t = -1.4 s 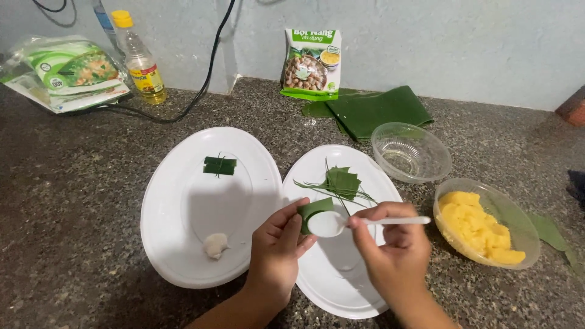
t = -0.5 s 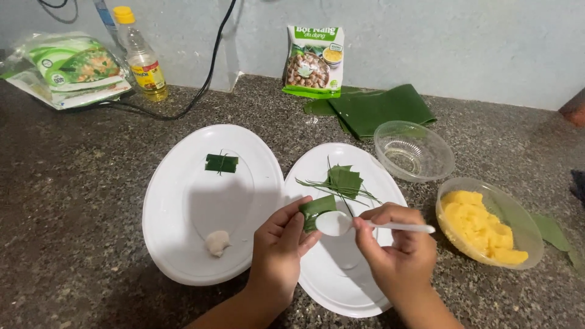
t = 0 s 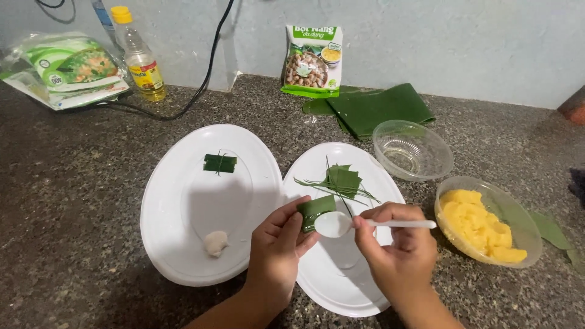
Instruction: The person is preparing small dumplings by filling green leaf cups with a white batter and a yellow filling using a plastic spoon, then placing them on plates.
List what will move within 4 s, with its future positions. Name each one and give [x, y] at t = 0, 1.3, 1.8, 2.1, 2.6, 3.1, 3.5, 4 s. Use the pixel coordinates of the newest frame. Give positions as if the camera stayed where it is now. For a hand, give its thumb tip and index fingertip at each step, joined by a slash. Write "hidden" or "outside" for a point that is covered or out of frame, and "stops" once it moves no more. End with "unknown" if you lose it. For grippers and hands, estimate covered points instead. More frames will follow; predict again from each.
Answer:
white plastic spoon: [373, 224] [390, 220] [380, 222] [397, 216] [380, 219] [387, 220] [372, 223] [388, 217]
right hand: [357, 223]/[377, 219] [378, 216]/[399, 216] [367, 219]/[386, 220] [384, 211]/[401, 211] [368, 218]/[385, 217] [377, 216]/[393, 216] [357, 224]/[376, 220] [373, 215]/[394, 214]

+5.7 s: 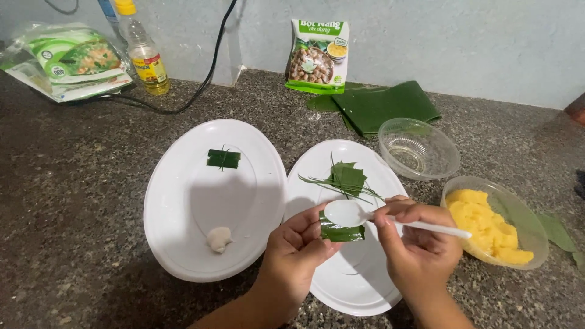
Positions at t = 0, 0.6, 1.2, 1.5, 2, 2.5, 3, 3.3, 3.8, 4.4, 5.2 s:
white plastic spoon: [395, 220] [392, 219] [405, 210] [394, 212] [401, 215] [406, 210] [434, 210] [397, 213] [397, 217] [393, 221] [441, 207]
small rectangular banana leaf piece: [341, 228] [332, 223] [333, 223] [337, 227] [338, 229] [336, 225] [331, 217] [331, 226] [328, 229] stops
left hand: [334, 241]/[338, 203] [308, 223]/[322, 200] [313, 220]/[322, 200] [315, 220]/[325, 200] [320, 226]/[322, 197] [320, 228]/[315, 193] [309, 220]/[308, 189] [307, 218]/[324, 201] [305, 215]/[326, 206] [302, 212]/[322, 203] [303, 212]/[325, 208]
right hand: [379, 216]/[400, 220] [377, 217]/[398, 216] [392, 206]/[407, 207] [380, 212]/[401, 208] [386, 212]/[403, 213] [394, 207]/[413, 205] [426, 201]/[443, 205] [386, 212]/[405, 208] [384, 216]/[405, 214] [379, 221]/[399, 218] [428, 199]/[450, 201]

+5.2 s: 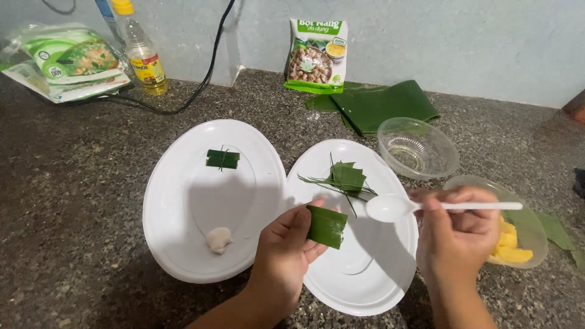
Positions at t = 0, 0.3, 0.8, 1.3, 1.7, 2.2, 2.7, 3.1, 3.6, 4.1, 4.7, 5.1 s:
white plastic spoon: [441, 207] [401, 214] [421, 209] [388, 218] [392, 221] [397, 232] [407, 228] [403, 221] [401, 222] [386, 227] [375, 227] [407, 221]
small rectangular banana leaf piece: [325, 227] [327, 229] [327, 229] [328, 228] [330, 231] [328, 229] [327, 226] [321, 220] [321, 219] [322, 214] [321, 213] [317, 215]
left hand: [304, 212]/[326, 208] [309, 215]/[327, 205] [307, 214]/[326, 208] [309, 217]/[329, 204] [314, 217]/[334, 206] [312, 217]/[328, 204] [310, 216]/[328, 202] [296, 207]/[315, 196] [298, 208]/[317, 199] [299, 209]/[316, 196] [298, 207]/[316, 198] [294, 206]/[310, 201]
right hand: [429, 199]/[451, 201] [387, 214]/[406, 210] [408, 205]/[426, 203] [377, 220]/[395, 212] [376, 220]/[396, 219] [377, 225]/[397, 227] [387, 218]/[404, 227] [385, 215]/[402, 219] [383, 221]/[400, 223] [367, 230]/[381, 229] [361, 228]/[372, 227] [390, 221]/[406, 223]

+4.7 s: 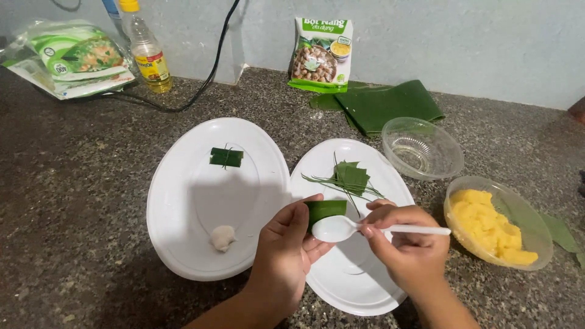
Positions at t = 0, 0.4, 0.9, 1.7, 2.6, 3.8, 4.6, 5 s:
white plastic spoon: [379, 228] [412, 222] [411, 219] [389, 213] [400, 209] [397, 216] [402, 198] [261, 249]
small rectangular banana leaf piece: [324, 213] [320, 214] [322, 213] [339, 226] [338, 228] [346, 247] stops
left hand: [302, 206]/[320, 197] [298, 205]/[314, 200] [299, 206]/[317, 198] [312, 217]/[315, 218] [314, 214]/[335, 207] [229, 154]/[242, 147] [209, 238]/[212, 213] [215, 238]/[222, 216]
right hand: [365, 229]/[376, 227] [394, 222]/[410, 224] [396, 216]/[407, 217] [376, 215]/[387, 210] [380, 209]/[374, 201] [375, 225]/[369, 215] [391, 201]/[382, 197] [252, 257]/[241, 246]

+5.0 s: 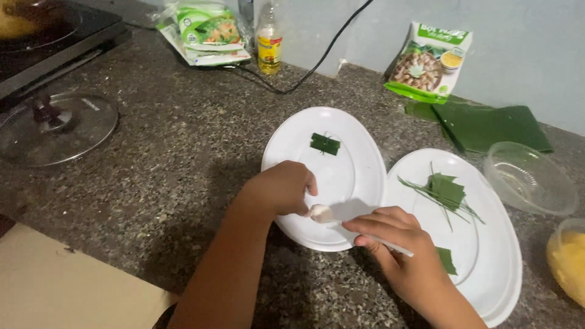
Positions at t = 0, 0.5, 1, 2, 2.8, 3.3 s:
white plastic spoon: [367, 236] [353, 232] [347, 242] [382, 212] [342, 234] [353, 228]
left hand: [307, 216]/[312, 198] [303, 222]/[310, 197] [298, 221]/[311, 203] [296, 209]/[311, 195] [295, 229]/[300, 222] [308, 225]/[307, 224]
right hand: [357, 241]/[347, 228] [346, 234]/[335, 227] [335, 241]/[325, 241] [379, 210]/[366, 208] [332, 236]/[329, 229] [342, 228]/[338, 224]

